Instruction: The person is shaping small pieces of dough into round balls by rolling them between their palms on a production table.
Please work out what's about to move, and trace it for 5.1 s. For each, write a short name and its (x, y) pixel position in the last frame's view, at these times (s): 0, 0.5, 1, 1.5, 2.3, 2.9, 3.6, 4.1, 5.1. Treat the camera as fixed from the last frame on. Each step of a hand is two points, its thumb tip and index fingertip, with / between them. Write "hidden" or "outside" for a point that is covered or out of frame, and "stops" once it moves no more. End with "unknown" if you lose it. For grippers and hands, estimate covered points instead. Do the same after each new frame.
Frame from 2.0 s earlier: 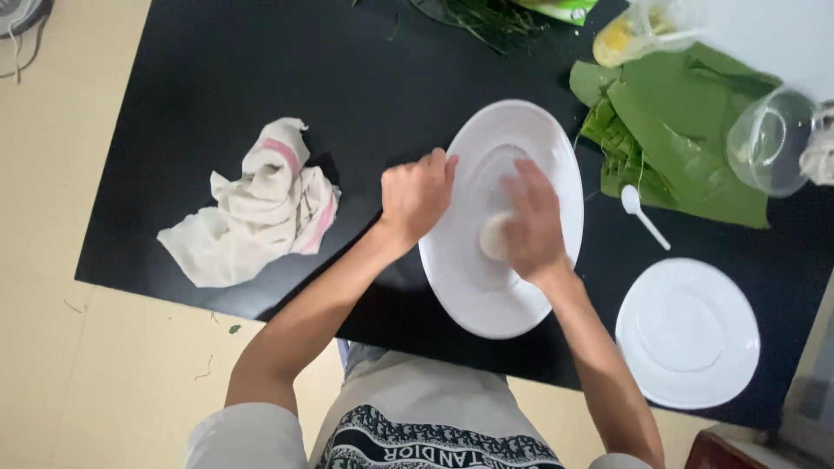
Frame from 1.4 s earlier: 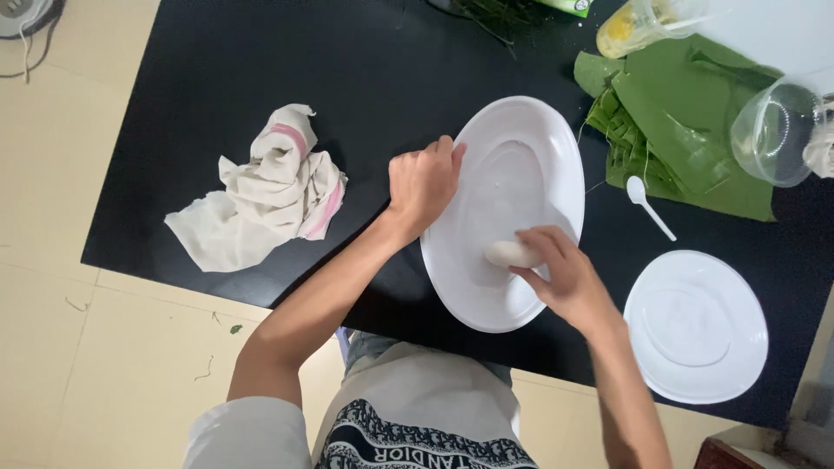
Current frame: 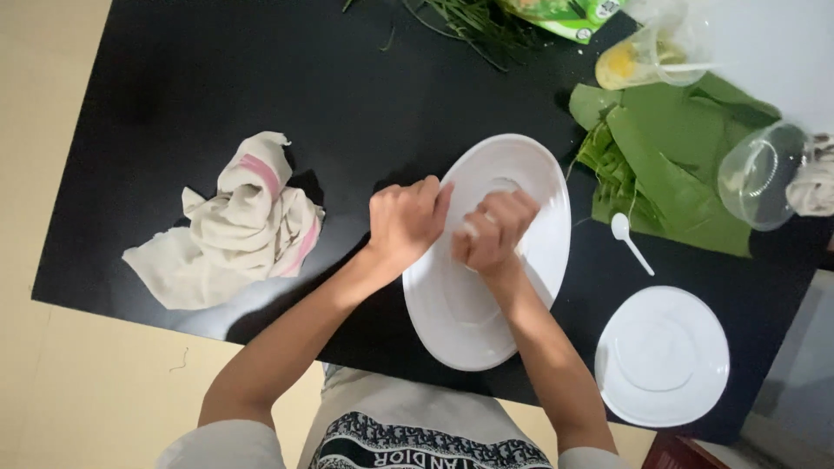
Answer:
white dough lump: (480, 232) (485, 265) (482, 265) (487, 297) (480, 286) (475, 279) (505, 238) (486, 244) (541, 269)
large white oval plate: (486, 251) (491, 270) (488, 275) (486, 272) (488, 261) (489, 264) stops
right hand: (468, 224)/(467, 221) (503, 240)/(512, 200) (470, 275)/(499, 243) (510, 350)/(511, 292) (455, 264)/(474, 214) (455, 299)/(471, 251) (484, 220)/(510, 213) (485, 217)/(468, 181) (526, 272)/(531, 241)

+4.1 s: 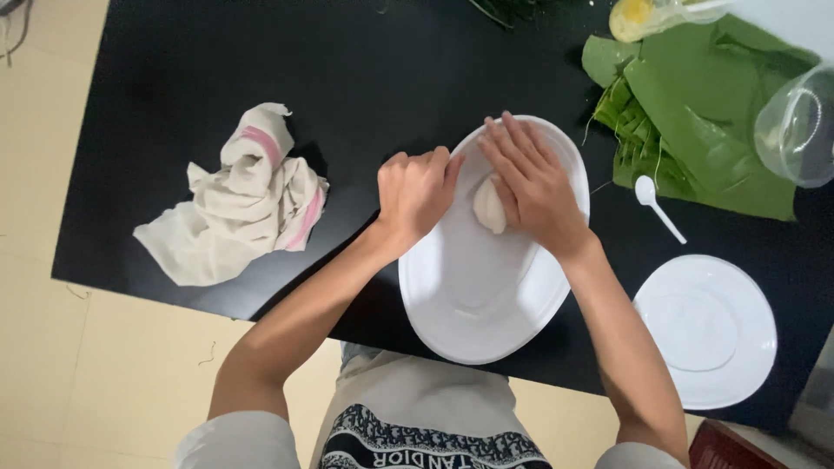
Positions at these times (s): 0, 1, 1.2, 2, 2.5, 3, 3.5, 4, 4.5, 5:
white dough lump: (493, 205) (552, 230) (514, 237) (545, 197) (509, 189) (496, 208) (520, 224) (543, 239) (558, 248) (496, 224)
large white oval plate: (493, 240) (500, 238) (498, 235) (494, 212) (497, 227) (490, 233) (487, 255) (490, 257) (519, 297) (519, 297)
left hand: (454, 157)/(440, 181) (457, 159)/(443, 178) (460, 158)/(443, 177) (455, 146)/(440, 171) (457, 153)/(441, 173) (453, 153)/(441, 173) (464, 158)/(446, 181) (460, 158)/(444, 179) (533, 191)/(538, 158) (505, 173)/(513, 206)
right hand: (491, 175)/(472, 137) (536, 233)/(541, 201) (496, 244)/(493, 220) (540, 184)/(536, 163) (487, 192)/(492, 157) (478, 219)/(468, 200) (463, 303)/(447, 292) (601, 219)/(542, 201) (651, 239)/(570, 182) (505, 326)/(536, 273)

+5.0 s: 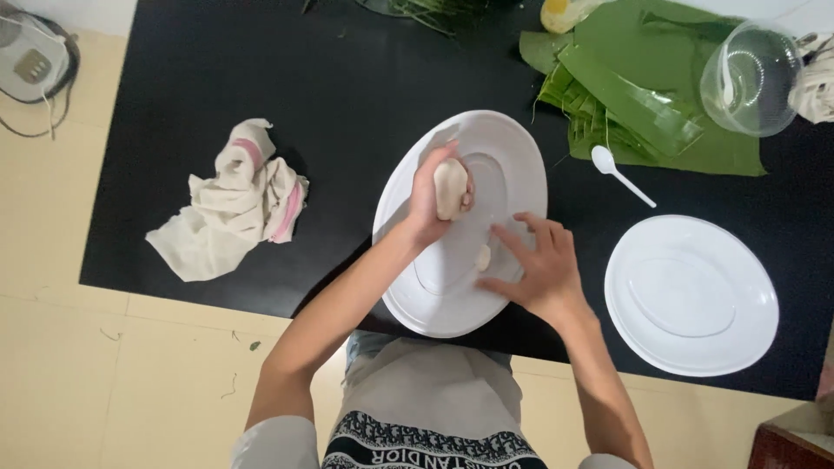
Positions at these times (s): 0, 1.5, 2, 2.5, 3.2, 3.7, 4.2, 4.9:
white dough lump: (451, 189) (474, 181) (463, 165) (461, 167) (483, 181) (490, 190) (488, 185) (463, 246)
large white oval plate: (460, 224) (460, 224) (460, 224) (460, 224) (460, 224) (460, 224) (460, 224) (454, 240)
left hand: (450, 141)/(463, 170) (462, 137)/(490, 145) (477, 149)/(473, 132) (453, 129)/(465, 130) (465, 138)/(499, 137) (505, 191)/(520, 161) (445, 136)/(496, 124) (457, 149)/(446, 126)
right hand: (476, 284)/(496, 230) (467, 193)/(470, 185) (485, 233)/(492, 205) (487, 236)/(495, 236) (488, 185)/(493, 180) (560, 173)/(542, 142) (458, 221)/(512, 143) (450, 263)/(468, 221)

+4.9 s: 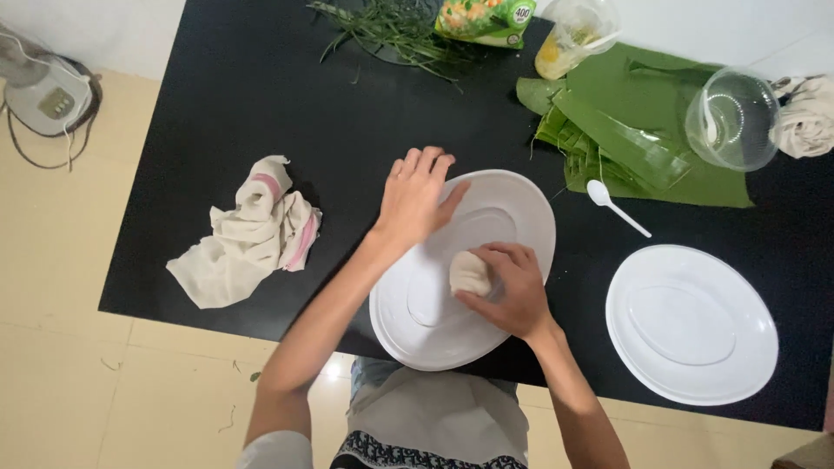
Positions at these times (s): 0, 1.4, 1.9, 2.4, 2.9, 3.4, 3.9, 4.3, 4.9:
white dough lump: (470, 275) (462, 270) (461, 274) (482, 257) (495, 245) (471, 255) (467, 247) (476, 226) (461, 232)
large white oval plate: (463, 270) (466, 248) (467, 257) (469, 254) (472, 253) (472, 252) (473, 246) (474, 239) (473, 238)
left hand: (464, 185)/(453, 164) (437, 178)/(418, 207) (436, 181)/(417, 207) (432, 180)/(415, 206) (434, 180)/(416, 204) (436, 178)/(419, 205) (440, 181)/(423, 204) (435, 177)/(420, 200) (434, 176)/(422, 197)
right hand: (458, 292)/(474, 251) (449, 213)/(472, 206) (447, 292)/(462, 244) (486, 254)/(485, 236) (498, 225)/(500, 217) (481, 244)/(470, 218) (447, 267)/(450, 224) (465, 233)/(471, 200) (453, 240)/(446, 225)

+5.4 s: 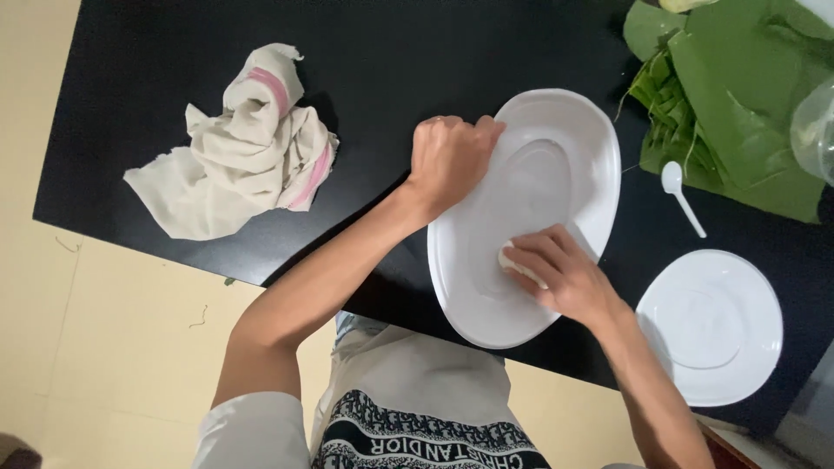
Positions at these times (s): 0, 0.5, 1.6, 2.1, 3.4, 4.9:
white dough lump: (519, 262) (583, 246) (536, 223) (536, 192) (533, 207) (532, 208)
large white oval plate: (524, 218) (529, 231) (532, 242) stops
left hand: (490, 126)/(475, 152) (506, 128)/(472, 147) (574, 158)/(552, 209) (541, 142)/(566, 142) (563, 162)/(577, 177) (559, 160)/(573, 176)
right hand: (507, 266)/(506, 258) (615, 223)/(591, 218) (531, 282)/(555, 272) (504, 276)/(520, 271) (508, 299)/(509, 275) (486, 317)/(486, 317)

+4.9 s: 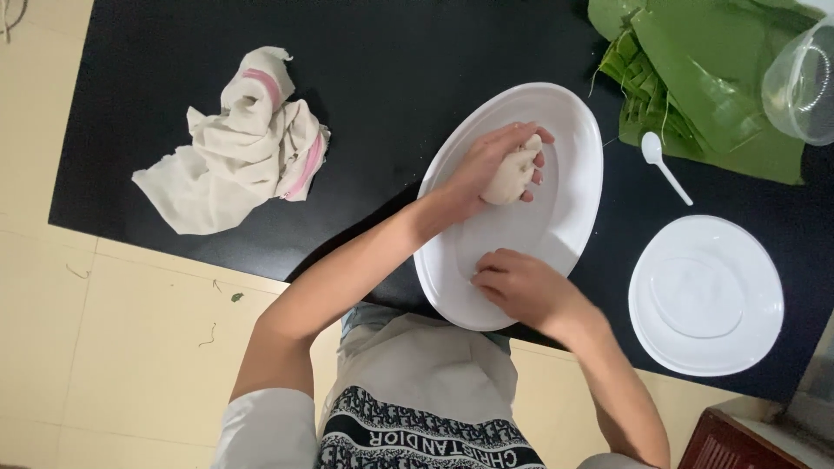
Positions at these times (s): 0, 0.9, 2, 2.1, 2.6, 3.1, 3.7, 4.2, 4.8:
left hand: (532, 123)/(547, 140) (517, 107)/(550, 135) (528, 114)/(547, 139) (529, 114)/(548, 139) (529, 121)/(542, 136) (526, 121)/(541, 138) (516, 113)/(543, 140) (536, 124)/(564, 149) (546, 124)/(545, 159)
right hand: (479, 287)/(481, 288) (534, 247)/(529, 237) (518, 233)/(520, 230) (543, 221)/(540, 216) (519, 265)/(511, 260) (511, 249)/(506, 246) (559, 251)/(556, 242) (509, 249)/(518, 187) (581, 271)/(580, 206)

